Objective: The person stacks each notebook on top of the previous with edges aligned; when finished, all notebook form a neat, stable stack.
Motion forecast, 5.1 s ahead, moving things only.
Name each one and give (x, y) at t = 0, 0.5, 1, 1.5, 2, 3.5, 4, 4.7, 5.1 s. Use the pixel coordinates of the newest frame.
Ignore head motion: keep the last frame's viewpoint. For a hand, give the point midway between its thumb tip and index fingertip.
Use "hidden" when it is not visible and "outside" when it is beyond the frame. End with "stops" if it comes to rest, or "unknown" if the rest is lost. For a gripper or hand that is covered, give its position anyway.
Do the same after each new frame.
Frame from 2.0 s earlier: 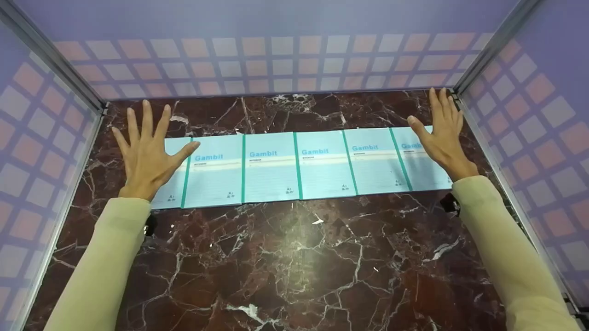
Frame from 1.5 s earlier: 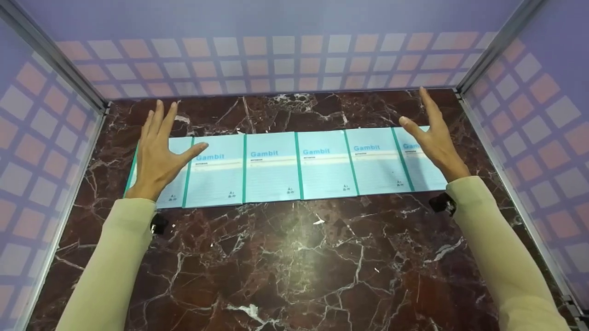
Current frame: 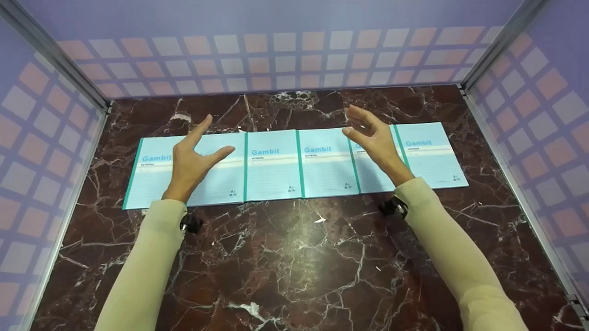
left hand: (219, 129) (229, 136) (240, 144) (246, 152) (250, 162) (253, 170) (253, 170) (253, 173) (253, 175)
right hand: (345, 116) (323, 128) (306, 141) (296, 150) (293, 160) (290, 170) (290, 170) (290, 174) (290, 177)

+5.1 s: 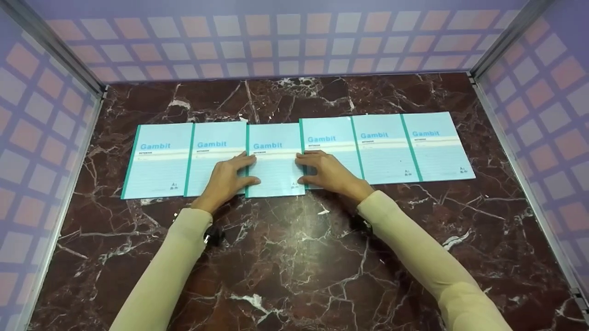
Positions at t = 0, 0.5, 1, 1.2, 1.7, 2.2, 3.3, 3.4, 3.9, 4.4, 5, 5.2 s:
light blue Gambit notebook: (274, 160) (275, 164) (275, 170) stops
left hand: (255, 165) (255, 170) (256, 175) (255, 176) (255, 178) (251, 182) (245, 196) (245, 197) (245, 195) stops
right hand: (293, 167) (294, 172) (295, 176) (295, 177) (296, 179) (296, 176) (302, 192) stops

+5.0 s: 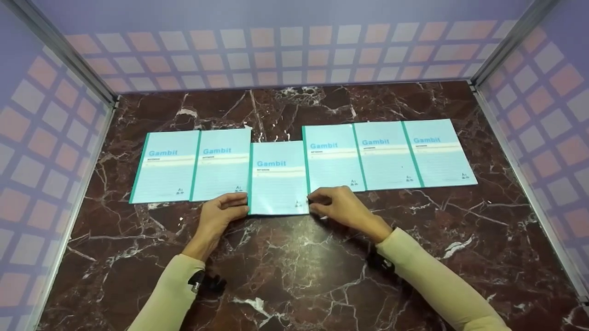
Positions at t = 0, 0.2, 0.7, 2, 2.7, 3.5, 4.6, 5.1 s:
light blue Gambit notebook: (278, 177) (278, 177) (277, 176) (289, 159) (311, 152) (326, 154) (332, 156) (333, 157)
left hand: (245, 198) (246, 196) (244, 193) (259, 182) (282, 173) (299, 173) (307, 177) (306, 179)
right hand: (306, 200) (306, 200) (305, 193) (316, 177) (337, 170) (350, 170) (359, 174) (359, 176)

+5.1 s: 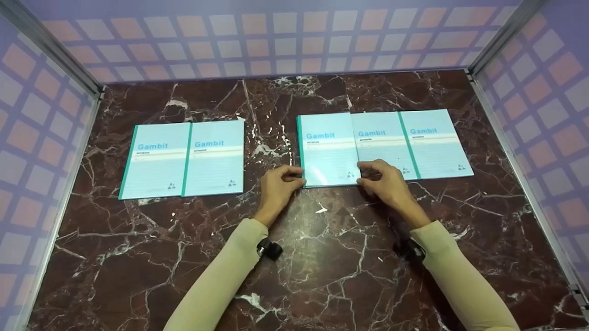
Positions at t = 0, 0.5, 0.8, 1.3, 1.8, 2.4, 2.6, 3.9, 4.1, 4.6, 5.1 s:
light blue Gambit notebook: (329, 149) (328, 149) (328, 150) (328, 149) (323, 151) (315, 153) (316, 152) (303, 145) (302, 143) stops
left hand: (302, 172) (302, 173) (302, 173) (301, 171) (297, 172) (290, 176) (290, 178) (276, 172) (274, 169) stops
right hand: (355, 169) (354, 170) (354, 169) (355, 170) (349, 171) (341, 174) (340, 175) (327, 168) (325, 166) (324, 162) (323, 160)

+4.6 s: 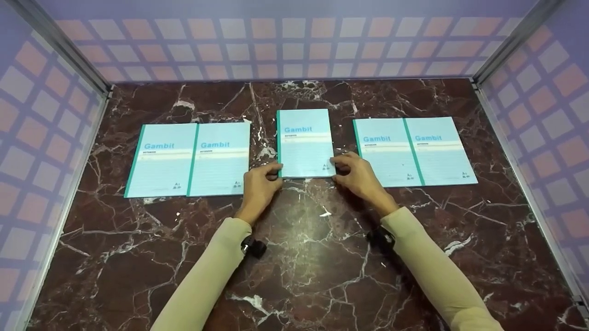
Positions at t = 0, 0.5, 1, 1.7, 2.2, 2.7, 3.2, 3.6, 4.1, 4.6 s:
left hand: (278, 169) (278, 168) (257, 166) (213, 166) (202, 170) (197, 171) stops
right hand: (328, 166) (328, 164) (313, 157) (272, 167) (248, 171) (238, 172) (239, 171) (245, 171) (246, 176) (251, 174)

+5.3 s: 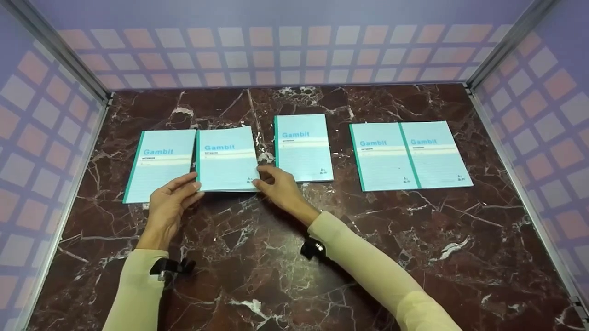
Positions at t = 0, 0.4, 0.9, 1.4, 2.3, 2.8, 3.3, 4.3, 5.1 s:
light blue Gambit notebook: (226, 159) (226, 159) (233, 156) (249, 148) (288, 144) (299, 144) stops
left hand: (195, 175) (195, 176) (202, 177) (220, 171) (261, 167) (272, 165) (277, 165) (277, 172) (276, 172)
right hand: (252, 172) (252, 173) (259, 168) (276, 164) (311, 161) (322, 161) (327, 163) (328, 169) (328, 170)

